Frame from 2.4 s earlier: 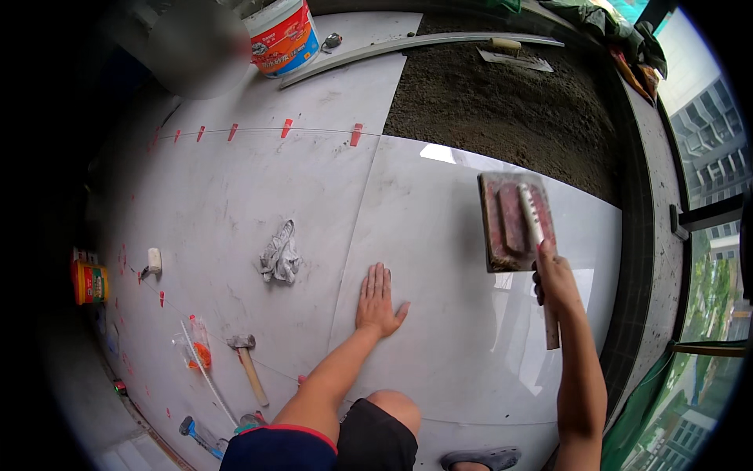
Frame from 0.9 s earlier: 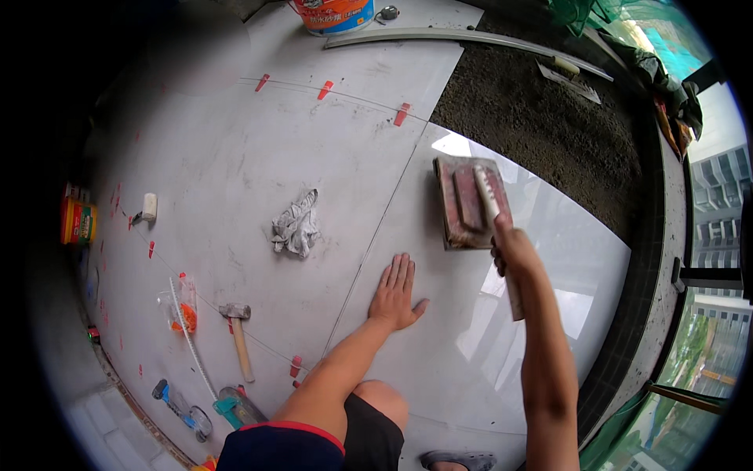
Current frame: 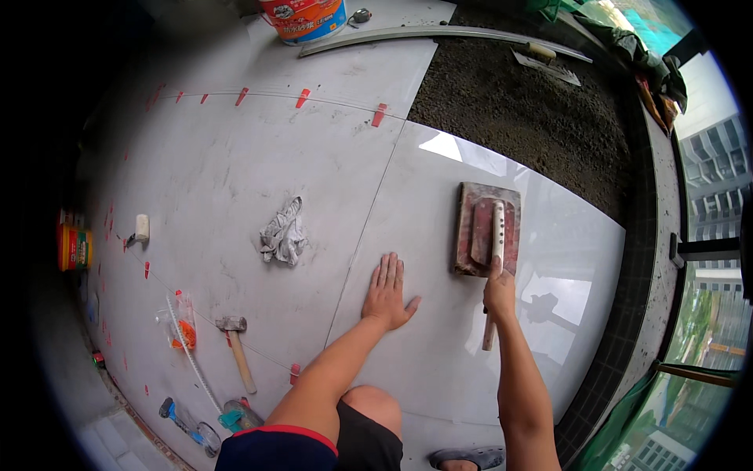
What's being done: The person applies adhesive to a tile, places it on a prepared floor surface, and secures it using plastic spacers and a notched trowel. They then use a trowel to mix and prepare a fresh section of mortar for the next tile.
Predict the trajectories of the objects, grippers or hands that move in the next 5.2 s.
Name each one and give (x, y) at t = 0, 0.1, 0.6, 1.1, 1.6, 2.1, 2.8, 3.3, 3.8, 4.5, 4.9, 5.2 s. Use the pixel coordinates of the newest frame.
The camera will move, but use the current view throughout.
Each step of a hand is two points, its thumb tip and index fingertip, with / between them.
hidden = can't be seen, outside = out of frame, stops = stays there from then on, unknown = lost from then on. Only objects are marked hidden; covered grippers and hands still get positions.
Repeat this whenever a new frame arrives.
red rubber tile beater with handle: (487, 231) (467, 223) (462, 222) (462, 213) (635, 225) (629, 272) (533, 292) (586, 322) (541, 342) (501, 362) (544, 389) (583, 380)
left hand: (412, 297)/(391, 261) (407, 289)/(390, 255) (387, 138)/(377, 138) (389, 187)/(377, 172) (398, 250)/(383, 220) (398, 250)/(385, 221) (415, 313)/(401, 285) (386, 364)/(368, 339) (376, 369)/(358, 344) (371, 362)/(357, 339) (364, 360)/(354, 339) (352, 356)/(339, 335)
right hand: (502, 255)/(491, 281) (480, 246)/(476, 273) (473, 245)/(471, 273) (465, 236)/(458, 261) (639, 298)/(608, 318) (641, 311)/(616, 327) (546, 318)/(536, 342) (570, 384)/(562, 384) (536, 405)/(521, 410) (518, 389)/(508, 406) (537, 419)/(526, 424) (572, 429)/(554, 435)

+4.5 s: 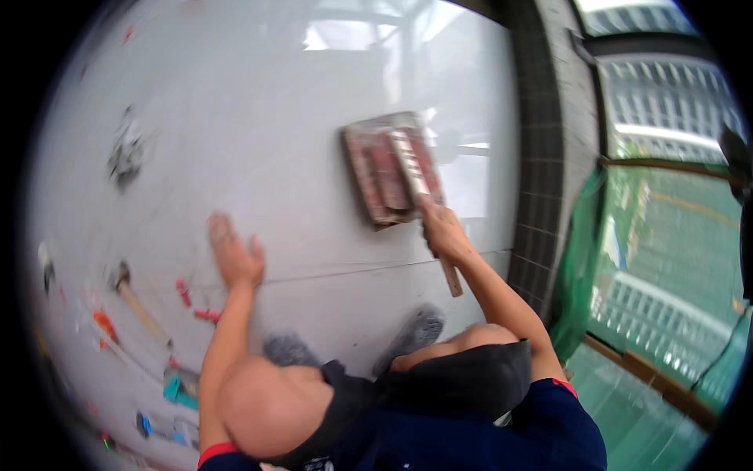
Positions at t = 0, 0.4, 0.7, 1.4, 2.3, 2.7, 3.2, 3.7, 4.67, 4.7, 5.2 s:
red rubber tile beater with handle: (393, 168) (470, 193) (514, 157) (456, 101) (300, 46) (306, 2) (290, 15) (446, 49) (379, 117) (355, 122) (317, 172)
left hand: (251, 238)/(222, 215) (242, 238)/(217, 216) (229, 240)/(202, 219) (230, 200)/(191, 184) unknown
right hand: (430, 196)/(431, 226) (479, 234)/(470, 248) (531, 230)/(512, 249) (524, 153)/(510, 186) (342, 36)/(357, 66) (335, 18)/(344, 46) (327, 17)/(340, 29) (453, 63)/(448, 85) (419, 133)/(430, 161) (400, 132)/(416, 160) (360, 188)/(385, 199)

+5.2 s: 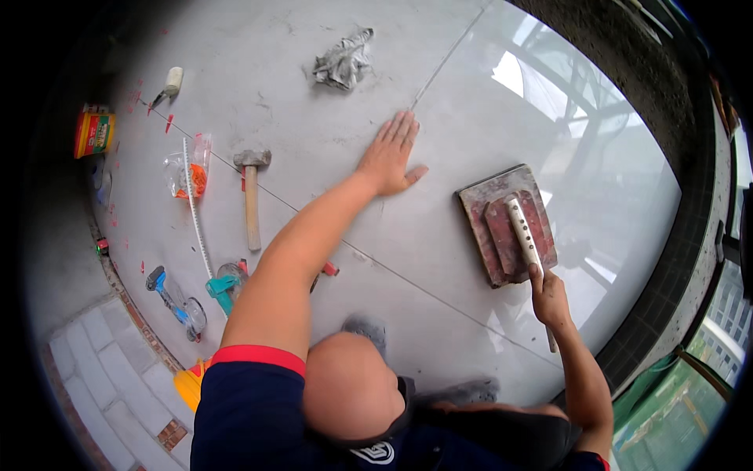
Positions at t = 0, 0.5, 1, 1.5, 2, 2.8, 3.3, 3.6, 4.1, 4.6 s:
red rubber tile beater with handle: (508, 226) (494, 216) (578, 169) (554, 96) (543, 92) (638, 194) (624, 199) (583, 232) (634, 301) (586, 302)
left hand: (420, 162)/(410, 116) (416, 166)/(407, 122) (459, 160)/(442, 120) unknown
right hand: (535, 266)/(539, 284) (523, 258)/(529, 276) (617, 211)/(604, 246) (582, 117)/(579, 146) (560, 113)/(558, 142) (655, 216)/(637, 232) (623, 214)/(599, 234) (578, 247)/(544, 262) (602, 349)/(578, 345) (577, 332)/(553, 341)

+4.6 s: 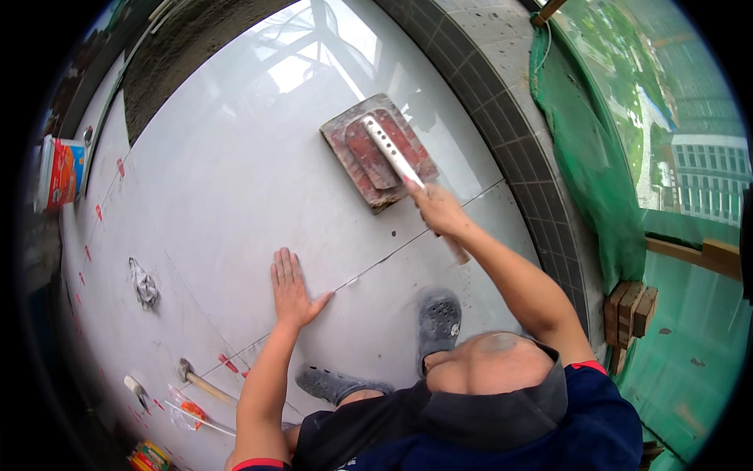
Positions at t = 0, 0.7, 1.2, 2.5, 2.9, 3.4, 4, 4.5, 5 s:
red rubber tile beater with handle: (379, 153) (329, 158) (349, 165) (249, 114) (284, 130) (247, 52) (200, 112) (186, 139) (177, 107)
left hand: (330, 293)/(291, 255) (326, 298)/(288, 261) (318, 310)/(281, 273) (286, 283)/(245, 278) (201, 224)/(180, 252) (202, 230)/(180, 257) unknown
right hand: (408, 178)/(419, 206) (368, 173)/(389, 211) (379, 194)/(394, 214) (361, 81)/(383, 121) (325, 126)/(350, 145) (281, 72)/(302, 95) (208, 103)/(232, 113) (191, 134)/(222, 137) (204, 79)/(227, 100)

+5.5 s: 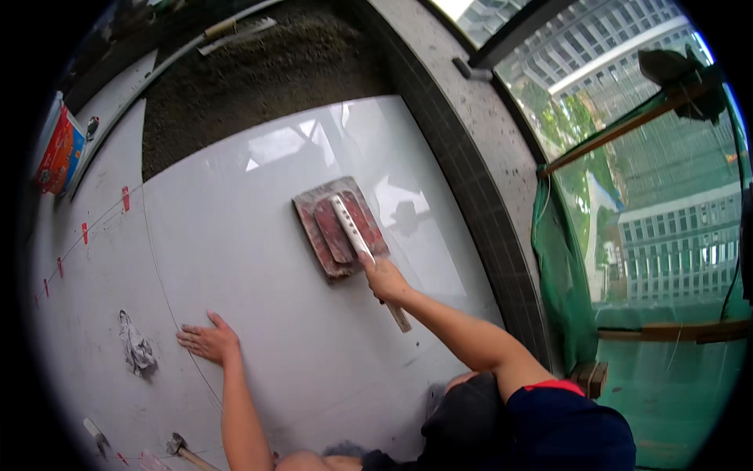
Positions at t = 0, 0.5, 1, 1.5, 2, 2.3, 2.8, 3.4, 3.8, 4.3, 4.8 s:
red rubber tile beater with handle: (341, 228) (326, 263) stops
blue round gauge with steel ruler: hidden (513, 398) (504, 400) (490, 349) (400, 129) (386, 95) (386, 95) (389, 168) (449, 258) hidden hidden
left hand: (208, 311)/(180, 328) (308, 367)/(276, 344) (319, 382)/(292, 352) (277, 322)/(252, 301) (284, 311)/(257, 304) (287, 314)/(259, 306) (285, 318)/(256, 311) (295, 314)/(264, 309) (300, 300)/(265, 295) (209, 447)/(194, 435) outside
right hand: (361, 252)/(369, 279) (487, 398)/(483, 407) (510, 406)/(509, 412) (483, 357)/(495, 344) (393, 131)/(417, 120) (383, 120)/(416, 111) (379, 115)/(405, 96) (390, 178)/(394, 173) (452, 277)/(458, 261) (462, 335)/(462, 334) (412, 294)/(419, 295)

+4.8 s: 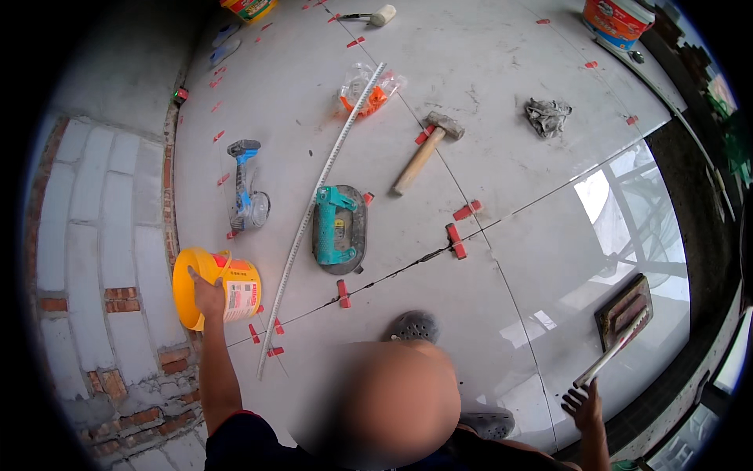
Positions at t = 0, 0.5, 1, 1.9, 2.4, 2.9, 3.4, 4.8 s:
yellow plastic bucket: (218, 288) (187, 226) (360, 116) (362, 139) (362, 139) (362, 139) (364, 148) (361, 151)
left hand: (215, 282)/(187, 270) (188, 251)/(170, 235) (360, 176)/(350, 160) (370, 147)/(373, 144) (372, 137)/(370, 139) (366, 171)/(378, 151) (378, 205)/(378, 155) (375, 169)/(374, 160)
right hand: (594, 379)/(576, 385) (608, 368)/(602, 378) (601, 403)/(613, 400) (583, 408)/(585, 405) (577, 419)/(576, 416) (574, 414)/(572, 413) (572, 414)/(570, 414) (564, 414)/(563, 416)

